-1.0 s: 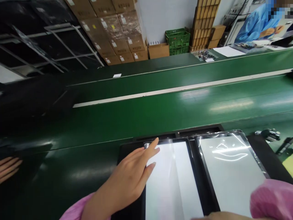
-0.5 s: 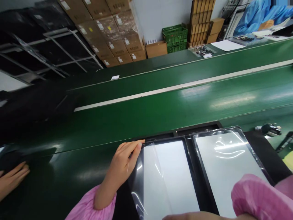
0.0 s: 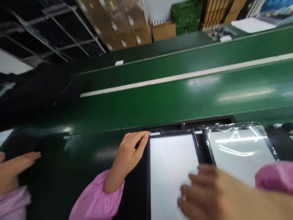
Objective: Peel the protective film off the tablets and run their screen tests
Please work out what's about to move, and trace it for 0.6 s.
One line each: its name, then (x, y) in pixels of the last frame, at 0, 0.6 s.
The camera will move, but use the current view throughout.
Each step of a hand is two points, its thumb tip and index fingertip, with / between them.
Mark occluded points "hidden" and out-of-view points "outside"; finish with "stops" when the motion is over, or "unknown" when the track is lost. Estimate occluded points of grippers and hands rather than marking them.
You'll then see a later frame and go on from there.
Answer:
clear protective film: (175, 168) (176, 118)
right hand: (186, 198)/(182, 210) (190, 117)/(207, 116)

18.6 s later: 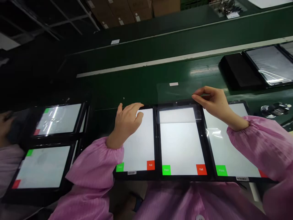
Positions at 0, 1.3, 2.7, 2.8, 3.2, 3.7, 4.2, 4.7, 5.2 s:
clear protective film: (179, 104) (178, 104) (182, 141) stops
clear protective film: (137, 144) (137, 144) hidden hidden (111, 156) (136, 143) (143, 98) (142, 98) (143, 95)
left hand: (139, 114)/(145, 108) (147, 107)/(151, 107) unknown

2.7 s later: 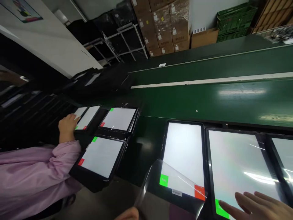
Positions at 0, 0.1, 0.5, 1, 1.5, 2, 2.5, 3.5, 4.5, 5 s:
clear protective film: hidden hidden (163, 164) (181, 157) (190, 113) (191, 113) (191, 110) (190, 111) (188, 121) (183, 156)

